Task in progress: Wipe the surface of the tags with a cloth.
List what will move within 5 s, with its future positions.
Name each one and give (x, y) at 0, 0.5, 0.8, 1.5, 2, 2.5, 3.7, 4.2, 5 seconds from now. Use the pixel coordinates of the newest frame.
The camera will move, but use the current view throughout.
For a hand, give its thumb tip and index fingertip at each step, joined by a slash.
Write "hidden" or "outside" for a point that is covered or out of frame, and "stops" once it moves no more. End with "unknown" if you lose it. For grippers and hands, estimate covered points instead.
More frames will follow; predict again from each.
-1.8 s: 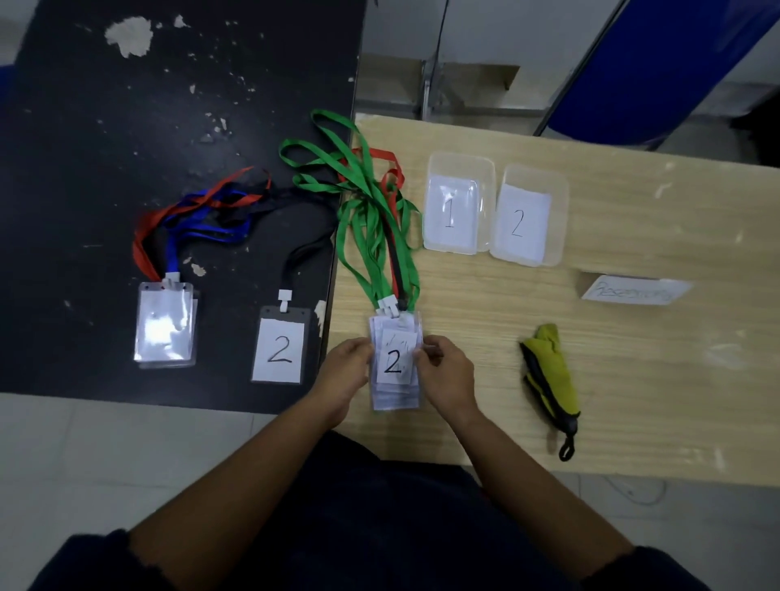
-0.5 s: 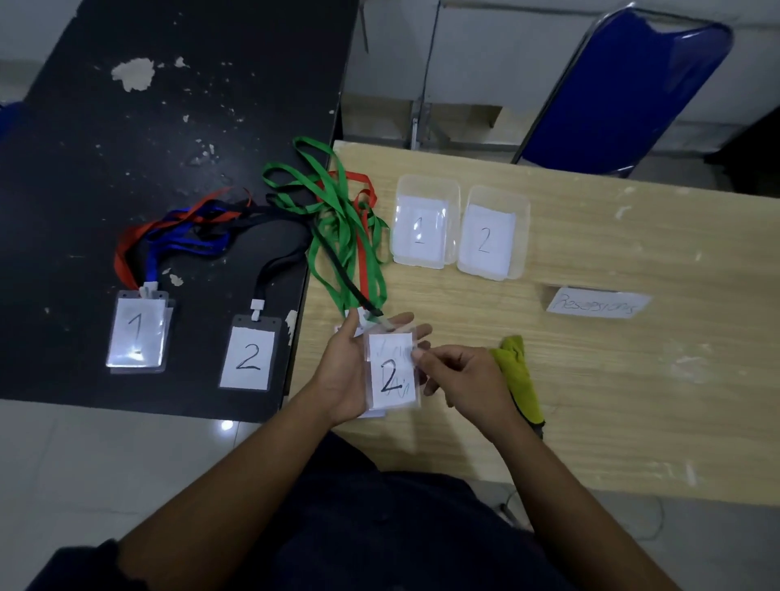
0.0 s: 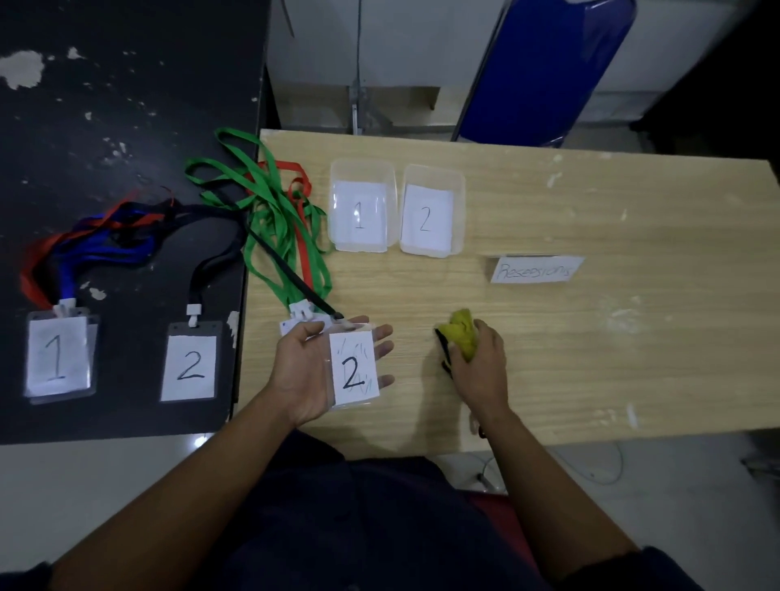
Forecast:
number 2 tag with black lanyard: (353, 367) (342, 355) (338, 356) (338, 351) (336, 350) (344, 346) (341, 346) (332, 328) (325, 315)
yellow and black cloth: (459, 344) (427, 355) (369, 344) (359, 352) (346, 340) (348, 348) (355, 347) (336, 347) (315, 369)
left hand: (333, 325)/(373, 324) (321, 301)/(364, 315) (317, 303)/(362, 317) (309, 304)/(361, 316) (311, 303)/(361, 313) (312, 301)/(368, 311) (327, 294)/(367, 305) (304, 286)/(352, 295) (297, 279)/(345, 291)
right hand: (453, 347)/(473, 324) (420, 312)/(410, 305) (356, 350)/(359, 306) (348, 352)/(345, 336) (350, 346)/(344, 324) (358, 343)/(349, 324) (359, 326)/(345, 315) (353, 351)/(339, 338) (324, 354)/(309, 345)

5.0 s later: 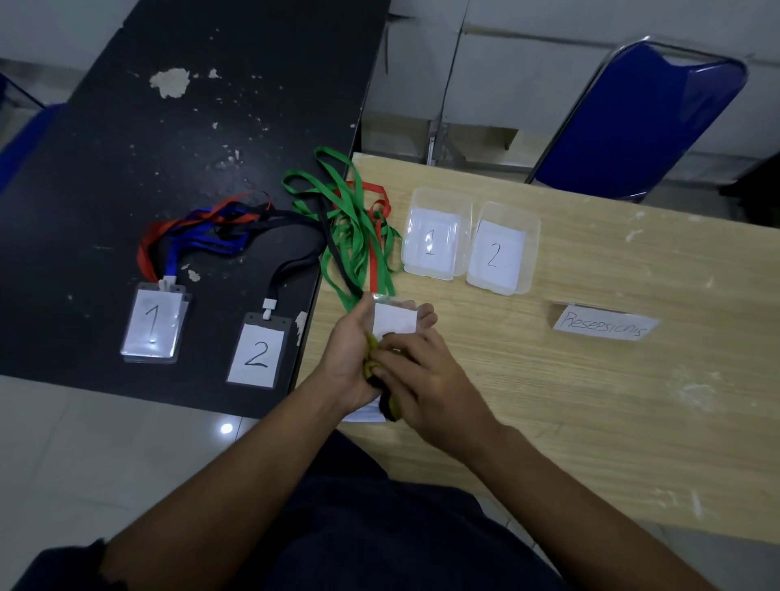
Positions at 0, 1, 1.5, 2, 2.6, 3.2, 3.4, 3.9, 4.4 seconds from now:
number 2 tag with black lanyard: (392, 331) (384, 347) (389, 357) (379, 356) (381, 350) (387, 353) (387, 344) (386, 352) (379, 339)
yellow and black cloth: (381, 380) (437, 377) (408, 383) (392, 365) (387, 349) (419, 398) (379, 394) (409, 379) (385, 373)
left hand: (375, 293)/(414, 312) (390, 318)/(402, 315) (372, 307)/(419, 322) (374, 300)/(419, 317) (365, 303)/(411, 319) (374, 305)/(419, 324) (371, 303)/(414, 324) (375, 311)/(412, 319) (354, 297)/(406, 314)
right hand: (390, 368)/(378, 356) (444, 335)/(437, 323) (413, 358)/(410, 353) (387, 338)/(379, 334) (395, 349)/(392, 350) (421, 360)/(415, 354) (383, 388)/(376, 380) (414, 328)/(409, 321) (394, 361)/(389, 355)

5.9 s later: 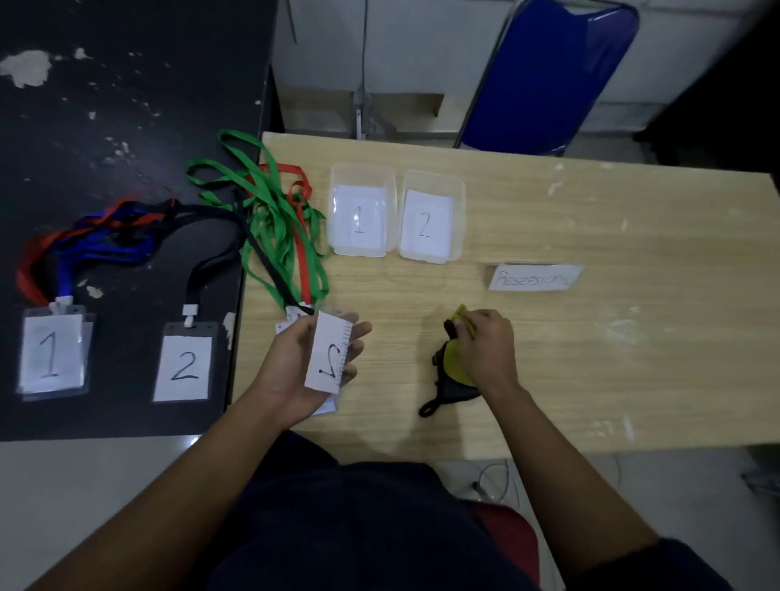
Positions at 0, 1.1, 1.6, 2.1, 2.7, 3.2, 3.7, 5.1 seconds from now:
number 2 tag with black lanyard: (328, 352) (306, 369) (235, 391) (163, 360) (169, 363) (179, 366) stops
number 1 tag with green lanyard: hidden hidden (307, 350) (307, 350) (307, 350) (303, 348) (315, 356) (346, 356)
yellow and black cloth: (455, 366) (462, 351) (462, 351) (462, 351) (462, 351) (462, 351) (462, 351) (454, 352)
left hand: (331, 319)/(362, 319) (254, 263)/(283, 256) (109, 93)/(172, 130) (101, 140)/(145, 154) (154, 219)/(163, 220) (201, 301)/(212, 300) (283, 353)/(291, 349) (337, 305)/(380, 323)
right hand: (460, 323)/(457, 320) (333, 350)/(316, 367) (272, 383)/(257, 398) (209, 357)/(206, 372) (207, 361)/(206, 360) (308, 337)/(301, 337) (337, 337)/(337, 338) (450, 343)/(457, 314)

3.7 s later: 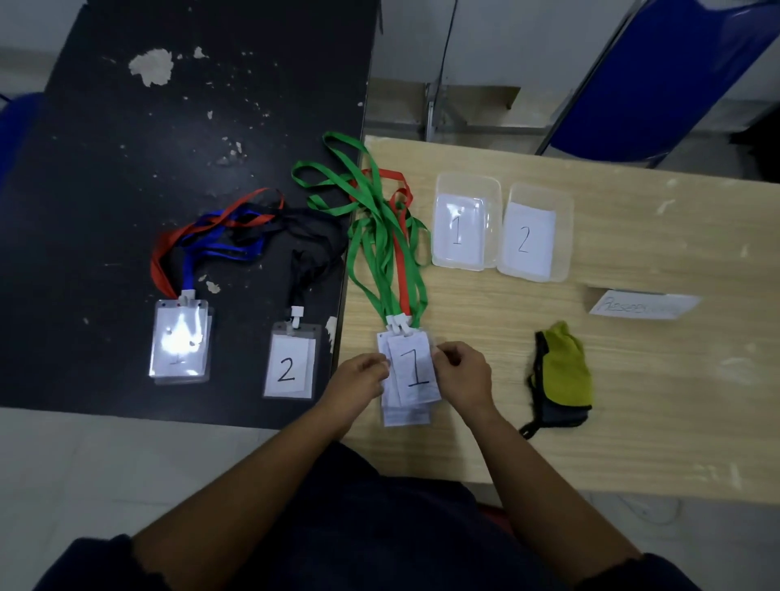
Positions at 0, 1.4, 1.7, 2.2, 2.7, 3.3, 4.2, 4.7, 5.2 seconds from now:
number 1 tag with green lanyard: (413, 368) (460, 378) (449, 371) (433, 360) (423, 350) (425, 346) (433, 355) (427, 327) (418, 354)
yellow and black cloth: (561, 378) (553, 377) (539, 382) (450, 397) (448, 428) (442, 415) (456, 377) (442, 394) (444, 386)
left hand: (388, 364)/(392, 359) (459, 328)/(494, 348) (438, 326)/(480, 339) (418, 324)/(455, 330) (405, 316)/(447, 321) (412, 308)/(442, 313) (419, 312)/(463, 320) (419, 307)/(455, 316) (416, 325)/(452, 323)
right hand: (435, 351)/(434, 351) (548, 367)/(555, 336) (541, 369)/(535, 343) (449, 396)/(438, 368) (453, 416)/(428, 391) (443, 410)/(426, 391) (441, 356)/(427, 344) (427, 351)/(413, 336) (429, 349)/(414, 331)

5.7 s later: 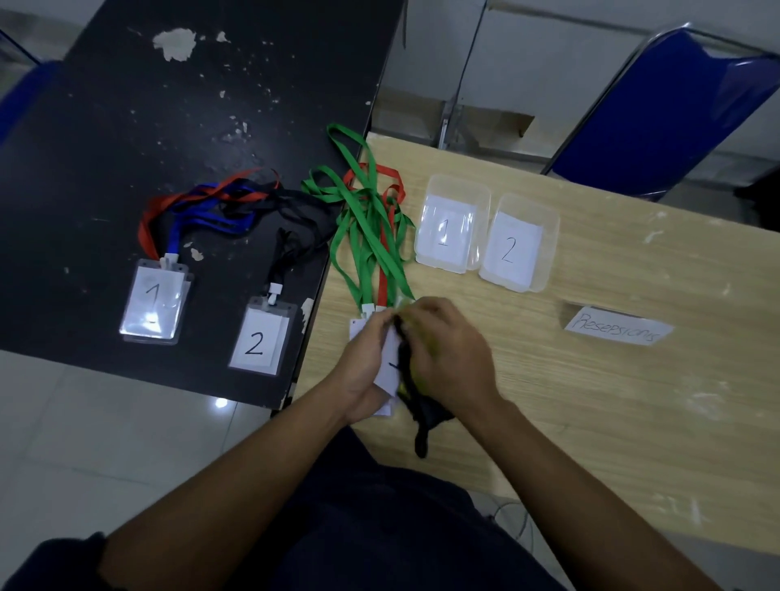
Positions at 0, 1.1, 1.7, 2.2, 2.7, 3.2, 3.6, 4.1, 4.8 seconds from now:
number 1 tag with green lanyard: (390, 356) (389, 316) (386, 310) (398, 317) (398, 329) (381, 333) (397, 336) (401, 329) (401, 340)
yellow and black cloth: (418, 375) (391, 401) (396, 402) (411, 335) (435, 355) (441, 403) (453, 391) (404, 399) (429, 367)
left hand: (390, 308)/(421, 315) (372, 281)/(409, 291) (373, 279)/(411, 287) (384, 281)/(426, 292) (387, 286)/(421, 299) (369, 312)/(402, 308) (396, 318)/(403, 313) (381, 279)/(424, 292) (381, 286)/(428, 312)
right hand: (410, 325)/(400, 307) (382, 368)/(371, 352) (372, 363)/(359, 341) (399, 325)/(391, 306) (432, 302)/(431, 289) (421, 366)/(416, 353) (452, 335)/(454, 327) (393, 383)/(385, 362) (418, 345)/(414, 329)

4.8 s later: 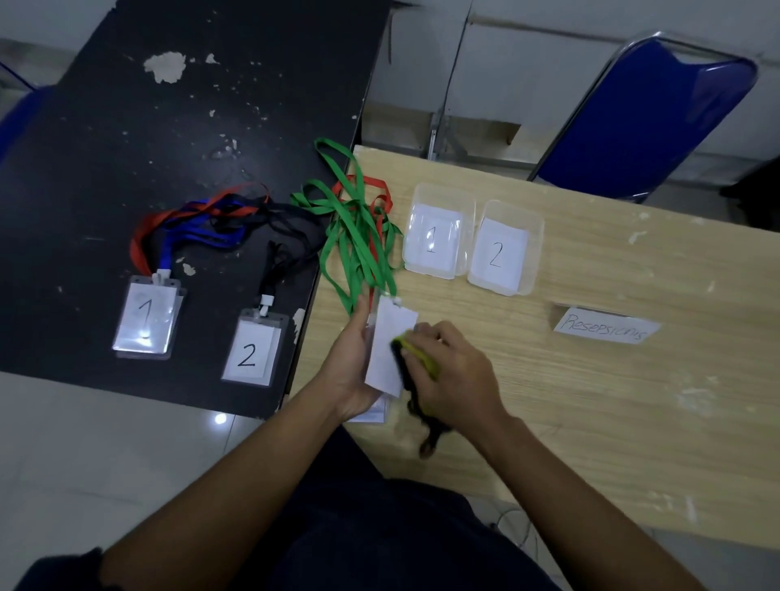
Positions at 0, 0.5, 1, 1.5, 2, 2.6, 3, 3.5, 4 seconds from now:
number 1 tag with green lanyard: (389, 346) (392, 358) (384, 350) (385, 350) (392, 335) (386, 363) (389, 361) (381, 317) (378, 344)
yellow and black cloth: (417, 372) (414, 347) (404, 336) (396, 337) (378, 366) (404, 344) (409, 338) (379, 377) (480, 383)
left hand: (368, 294)/(415, 317) (386, 305)/(422, 316) (382, 306)/(417, 314) (379, 293)/(427, 318) (375, 294)/(422, 322) (388, 305)/(424, 316) (386, 305)/(425, 316) (361, 279)/(409, 294) (373, 296)/(404, 306)
right hand: (405, 350)/(402, 335) (406, 311)/(405, 298) (398, 315)/(396, 305) (401, 338)/(399, 320) (392, 369)/(372, 344) (394, 322)/(395, 308) (398, 320)/(395, 310) (369, 353)/(365, 340) (471, 352)/(469, 353)

